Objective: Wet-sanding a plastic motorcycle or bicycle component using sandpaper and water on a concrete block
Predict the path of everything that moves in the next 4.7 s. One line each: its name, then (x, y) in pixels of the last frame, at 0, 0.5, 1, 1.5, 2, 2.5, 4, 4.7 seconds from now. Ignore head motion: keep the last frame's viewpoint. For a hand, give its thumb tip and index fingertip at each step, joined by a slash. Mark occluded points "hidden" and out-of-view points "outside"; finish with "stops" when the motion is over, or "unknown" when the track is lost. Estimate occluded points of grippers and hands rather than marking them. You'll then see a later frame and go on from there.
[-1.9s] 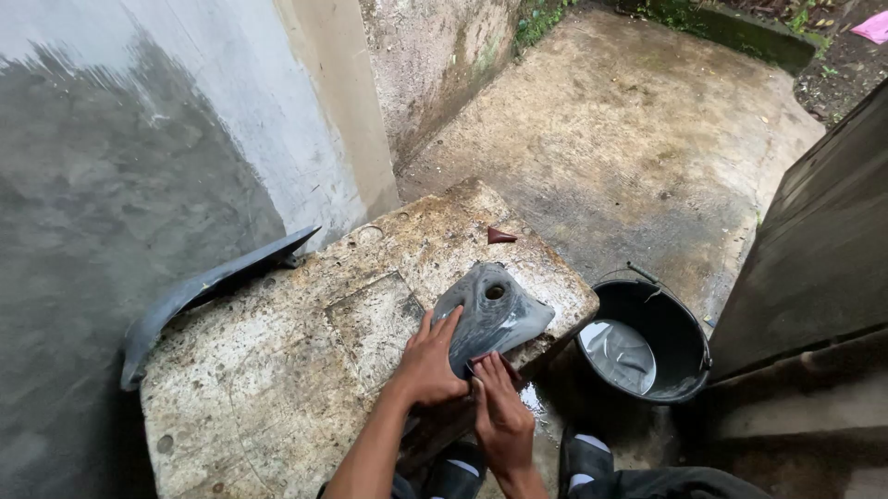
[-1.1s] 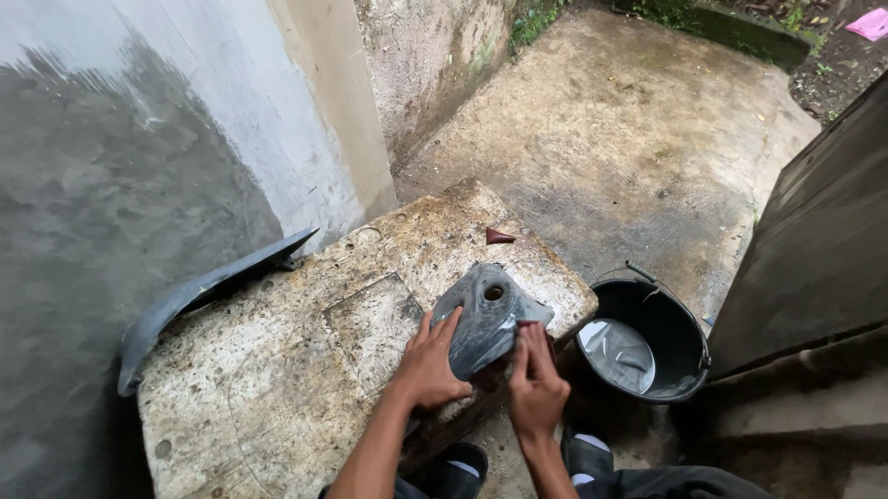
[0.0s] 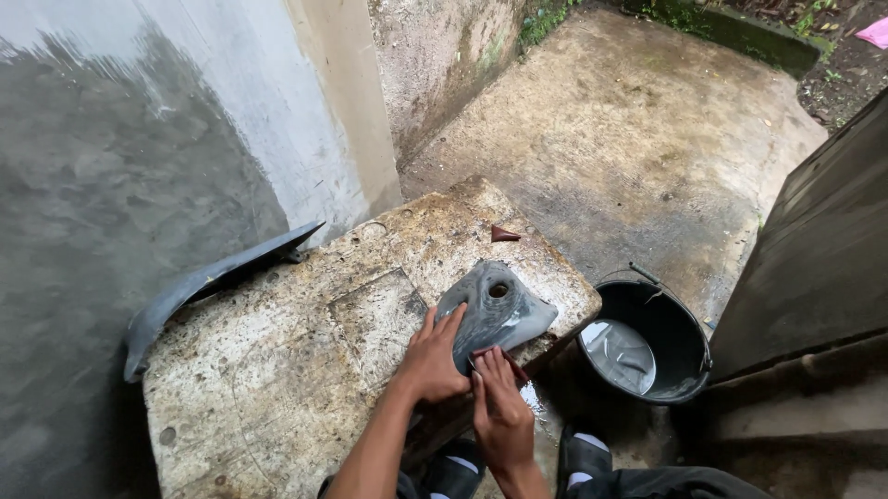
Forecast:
folded dark red sandpaper piece: (488, 353) (488, 351) (484, 350) (487, 349) (496, 345) (500, 341) (491, 345) (524, 326)
right hand: (476, 383)/(477, 359) (476, 380)/(478, 357) (475, 379)/(474, 357) (479, 375)/(474, 355) (490, 371)/(484, 350) (495, 367)/(492, 347) (484, 371)/(484, 348) (515, 351)/(521, 331)

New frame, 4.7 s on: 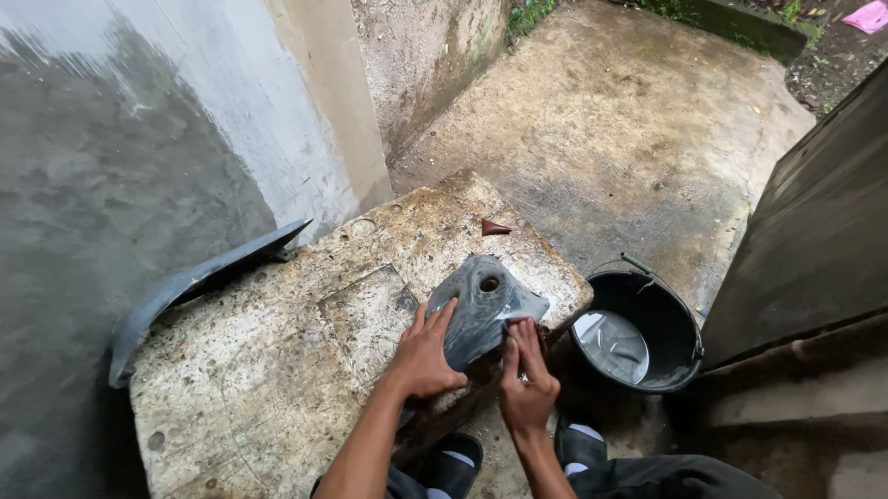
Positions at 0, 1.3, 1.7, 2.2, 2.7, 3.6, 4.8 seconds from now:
folded dark red sandpaper piece: (518, 322) (499, 337) (469, 359) (480, 351) (487, 341) (473, 351) (530, 315)
left hand: (457, 380)/(452, 299) (461, 325)/(453, 304) stops
right hand: (508, 346)/(514, 326) (493, 360)/(494, 340) (461, 390)/(457, 366) (473, 377)/(473, 356) (482, 367)/(482, 348) (467, 377)/(465, 356) (525, 334)/(527, 319)

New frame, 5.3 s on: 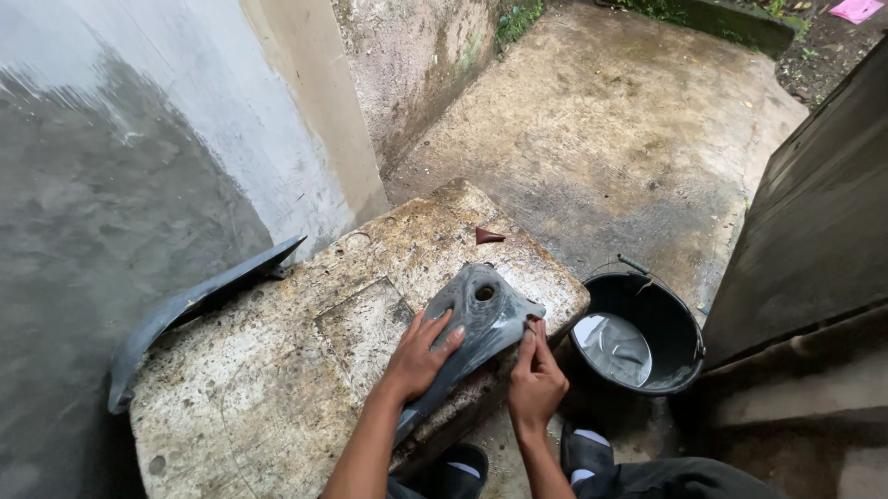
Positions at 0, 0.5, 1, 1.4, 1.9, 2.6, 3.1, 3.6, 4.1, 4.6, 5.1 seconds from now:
folded dark red sandpaper piece: (533, 320) (529, 326) (527, 327) (535, 313) (530, 313) (490, 341) (499, 330) (490, 340) (532, 304) (534, 318) (533, 315)
left hand: (458, 333)/(449, 313) (459, 332)/(451, 312) (462, 334)/(451, 312) (458, 332)/(451, 311) (459, 335)/(450, 312) (458, 332)/(450, 310) (458, 335)/(448, 312) (455, 338)/(448, 314) (433, 388)/(453, 313) (420, 390)/(456, 314) (422, 390)/(455, 313)
right hand: (527, 339)/(531, 324) (509, 348)/(518, 329) (504, 356)/(524, 326) (520, 342)/(533, 316) (513, 342)/(525, 315) (480, 378)/(486, 347) (493, 361)/(493, 333) (489, 373)/(477, 347) (527, 327)/(522, 310) (538, 326)/(533, 321) (532, 333)/(534, 308)

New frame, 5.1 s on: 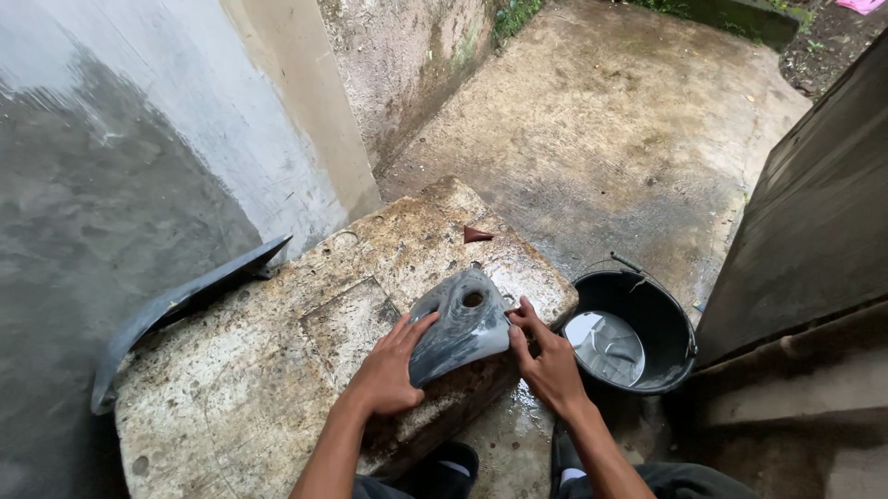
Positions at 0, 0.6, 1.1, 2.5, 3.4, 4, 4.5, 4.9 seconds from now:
right hand: (512, 332)/(514, 307) (508, 332)/(508, 315) (513, 330)/(510, 321) (509, 337)/(503, 328) (521, 340)/(518, 329) (514, 346)/(515, 330) (503, 335)/(497, 327) (524, 324)/(514, 318)

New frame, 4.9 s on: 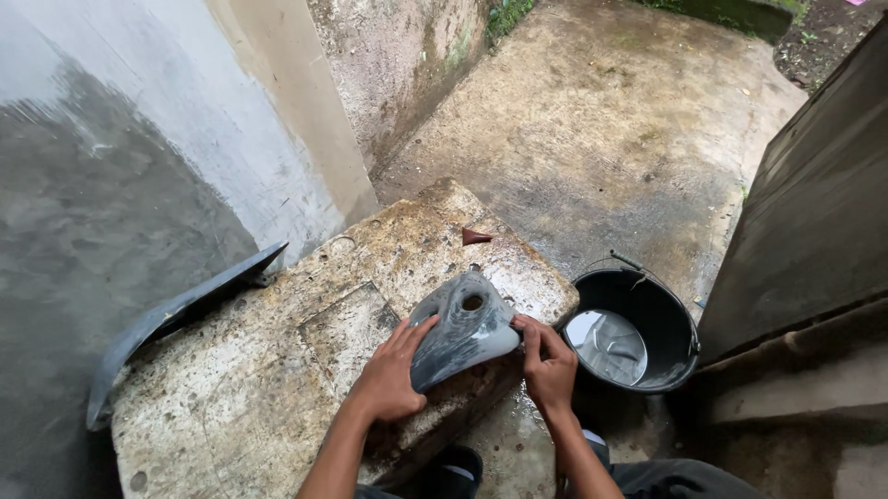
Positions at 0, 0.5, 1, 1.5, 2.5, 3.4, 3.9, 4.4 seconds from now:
right hand: (526, 326)/(515, 321) (523, 326)/(514, 320) (525, 333)/(516, 327) (520, 334)/(512, 328) (518, 334)/(515, 323) (522, 342)/(518, 329) (516, 345)/(516, 332) (513, 348)/(510, 336)

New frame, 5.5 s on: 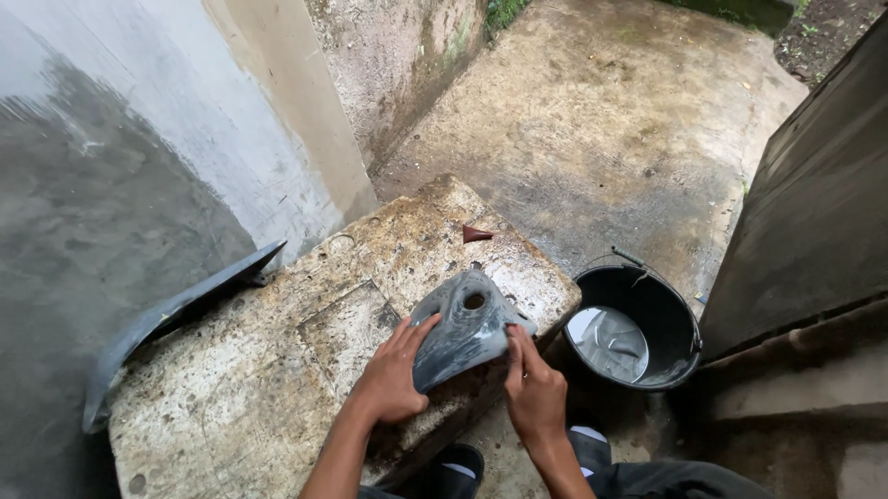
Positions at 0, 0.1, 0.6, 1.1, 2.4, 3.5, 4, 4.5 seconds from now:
folded dark red sandpaper piece: (511, 328) (527, 315) (531, 311) (531, 313) (530, 327) (530, 322) (520, 326) (515, 327)
right hand: (511, 347)/(513, 330) (531, 328)/(531, 318) (535, 321)/(536, 314) (532, 324)/(536, 318) (528, 344)/(533, 328) (526, 338)/(531, 325) (517, 342)/(524, 329) (513, 349)/(515, 329)

